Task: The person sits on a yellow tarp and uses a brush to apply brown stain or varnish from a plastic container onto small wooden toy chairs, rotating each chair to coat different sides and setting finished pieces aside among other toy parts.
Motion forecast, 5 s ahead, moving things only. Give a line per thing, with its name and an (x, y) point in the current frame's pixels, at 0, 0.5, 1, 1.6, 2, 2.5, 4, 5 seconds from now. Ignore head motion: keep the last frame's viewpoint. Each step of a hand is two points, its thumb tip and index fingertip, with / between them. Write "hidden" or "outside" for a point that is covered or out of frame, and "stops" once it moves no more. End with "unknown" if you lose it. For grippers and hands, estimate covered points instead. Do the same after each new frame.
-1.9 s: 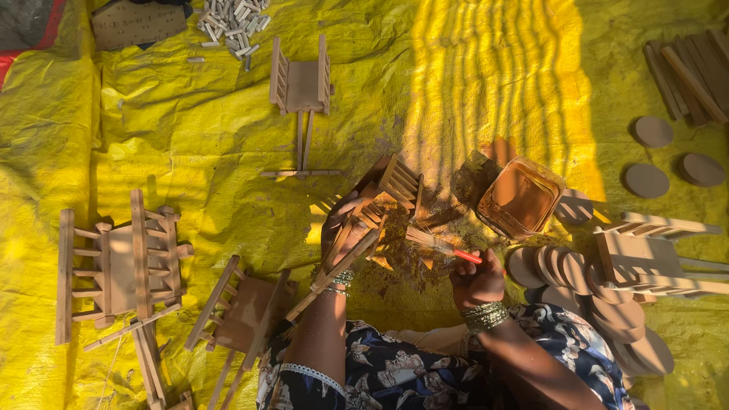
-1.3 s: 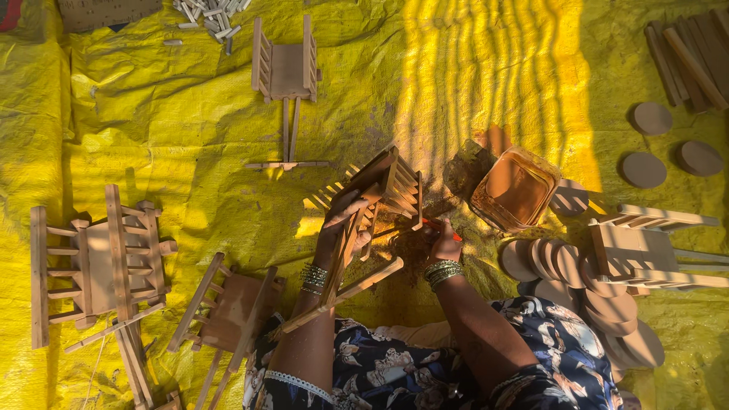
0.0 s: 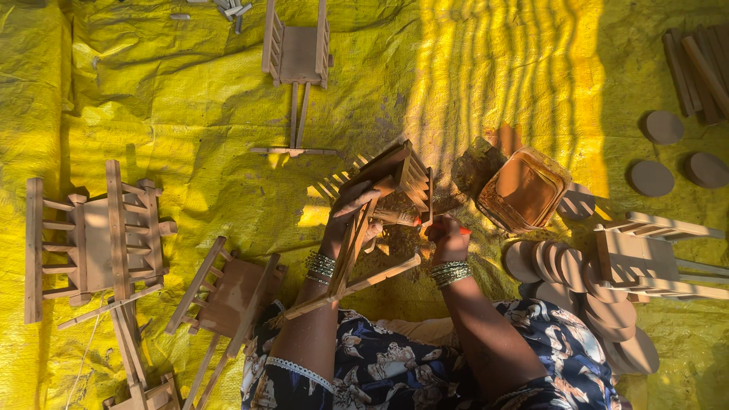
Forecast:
wooden toy cart with slatted sides: (385, 188) (385, 192) (383, 190) (376, 188) (383, 191) (375, 195) (362, 189) (361, 184)
red-handled paintbrush: (416, 223) (412, 230) (407, 232) (416, 233) (400, 227) (415, 228) (399, 234) (395, 250)
left hand: (383, 224)/(378, 195) (378, 235)/(373, 198) (364, 231)/(361, 199) (355, 199)/(349, 189) (367, 207)/(358, 190) (339, 188)/(331, 179) (322, 181)/(326, 178) (323, 180)/(330, 179)
right hand: (450, 213)/(436, 217) (435, 218)/(425, 225) (419, 239)/(419, 237) (416, 234)/(413, 229) (405, 230)/(397, 221) (407, 222)/(403, 218) (406, 236)/(401, 231) (407, 260)/(403, 253)

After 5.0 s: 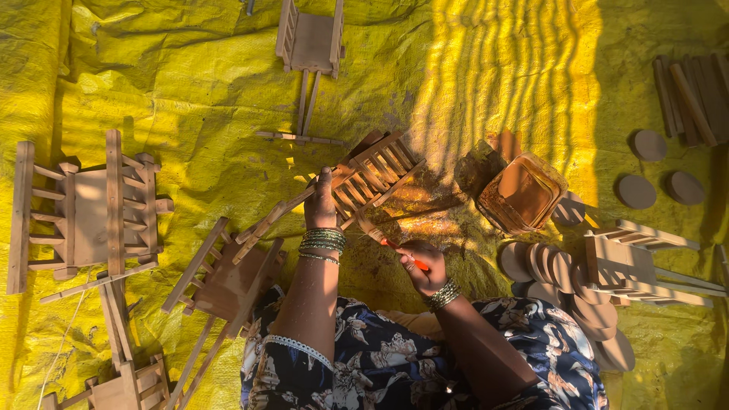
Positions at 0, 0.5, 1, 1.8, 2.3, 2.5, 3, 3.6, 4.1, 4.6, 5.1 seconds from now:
wooden toy cart with slatted sides: (360, 178) (363, 177) (368, 177) (368, 176) (368, 175) (367, 173) (346, 173) (357, 198) (361, 196) (359, 193) (371, 205)
red-handled paintbrush: (391, 245) (414, 223) (407, 225) (393, 247) (388, 255) (418, 245) (451, 217) (415, 213) (415, 218) (426, 224) (434, 218)
left hand: (324, 170)/(328, 171) (329, 169)/(334, 171) (336, 170)/(343, 172) (338, 170)/(337, 171) (336, 169)/(339, 171) (351, 172)/(340, 169) (353, 181)/(350, 173) (337, 174)/(332, 173) (349, 180)/(346, 173) (342, 179)/(342, 169) (361, 187)/(361, 177)
right hand: (402, 255)/(398, 248) (415, 227)/(416, 226) (418, 234)/(412, 229) (408, 267)/(403, 257) (399, 266)/(395, 256) (433, 264)/(429, 254) (471, 236)/(467, 223) (426, 240)/(425, 236) (423, 239)/(427, 229) (428, 241)/(432, 232) (438, 237)/(442, 222)

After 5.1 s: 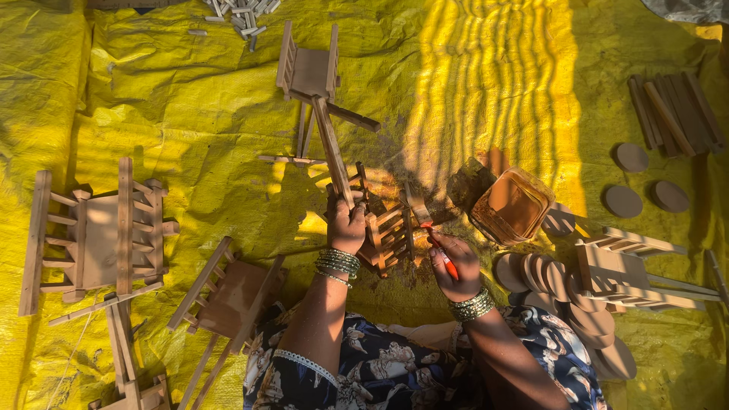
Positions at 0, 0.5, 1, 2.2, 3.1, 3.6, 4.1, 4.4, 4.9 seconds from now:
wooden toy cart with slatted sides: (369, 223) (347, 217) (360, 211) (360, 207) (362, 224) (356, 217) (368, 219) (375, 220) (378, 223)
red-handled paintbrush: (431, 233) (401, 239) (438, 248) (548, 245) (541, 212) (541, 207) (433, 216) (442, 229) (446, 223)
left hand: (359, 206)/(359, 197) (329, 198)/(329, 191) (331, 187)/(331, 184) (349, 198)/(338, 194) (351, 212)/(345, 211) (341, 200)/(337, 200) (358, 195)/(353, 196) (371, 199)/(366, 195) (375, 200)/(369, 199)
right hand: (435, 252)/(438, 237) (406, 261)/(403, 244) (441, 258)/(435, 241) (582, 251)/(563, 238) (569, 207)/(557, 214) (570, 218)/(558, 219) (456, 231)/(446, 228) (450, 238)/(442, 240) (456, 237)/(449, 239)

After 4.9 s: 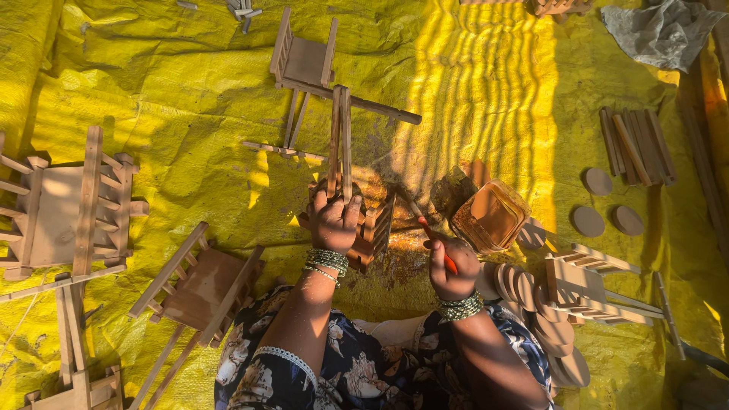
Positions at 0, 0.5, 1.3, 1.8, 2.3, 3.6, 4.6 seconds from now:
wooden toy cart with slatted sides: (359, 222) (365, 222) (362, 235) (351, 225) (341, 222) (343, 221) (339, 214)
red-handled paintbrush: (427, 228) (424, 235) (444, 238) (437, 234) (407, 228) (397, 238) (410, 226)
left hand: (358, 199)/(352, 198) (367, 207)/(358, 208) (365, 219)/(357, 217) (349, 206)/(342, 203) (332, 196)/(327, 194) (334, 195)/(328, 194) (327, 189)/(320, 187)
right hand: (436, 242)/(428, 243) (433, 243)/(429, 239) (460, 244)/(452, 239) (449, 243)/(442, 235) (422, 243)/(418, 236) (401, 250)/(395, 233) (416, 245)/(414, 231)

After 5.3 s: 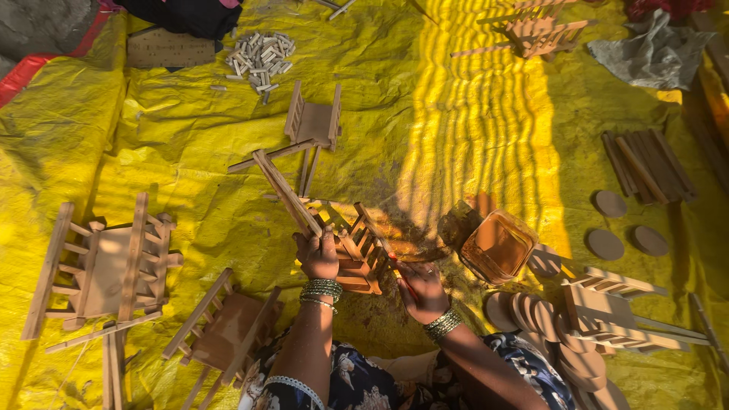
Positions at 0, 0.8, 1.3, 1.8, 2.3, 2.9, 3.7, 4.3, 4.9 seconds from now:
red-handled paintbrush: (394, 264) (405, 258) (410, 266) (421, 265) (421, 260) (411, 263) (430, 270) (406, 279) (418, 276)
left hand: (327, 230)/(321, 231) (305, 227)/(304, 228) (310, 241)/(303, 242) (304, 236)/(303, 238) (295, 230)/(294, 238) (306, 229)/(289, 235) (301, 239)/(297, 240) (306, 239)/(291, 246) (301, 237)/(305, 238)
right hand: (401, 286)/(397, 264) (409, 278)/(409, 260) (416, 288)/(415, 271) (429, 274)/(425, 272) (423, 282)/(423, 265) (420, 276)/(417, 266) (439, 275)/(432, 277) (409, 288)/(406, 275) (424, 284)/(419, 279)

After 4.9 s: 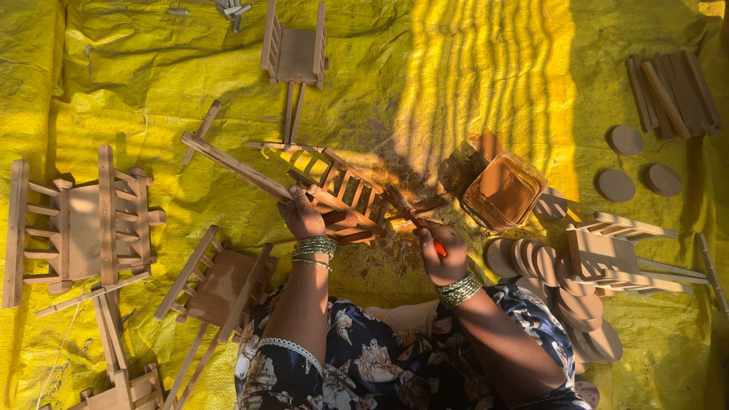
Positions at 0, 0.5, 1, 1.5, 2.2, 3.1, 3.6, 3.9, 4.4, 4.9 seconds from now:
wooden toy cart with slatted sides: (337, 197) (340, 198) (340, 195) (349, 200) (346, 199) (341, 197) (350, 200) (351, 203) (352, 202) (358, 205)
left hand: (293, 186)/(298, 186) (303, 182)/(288, 190) (306, 180)/(310, 184) (319, 181)/(310, 179) (315, 181)/(297, 181) (299, 182)/(301, 186) (317, 183)/(295, 184) (324, 184)/(322, 182) (324, 185)/(322, 183) (340, 185)/(342, 191)

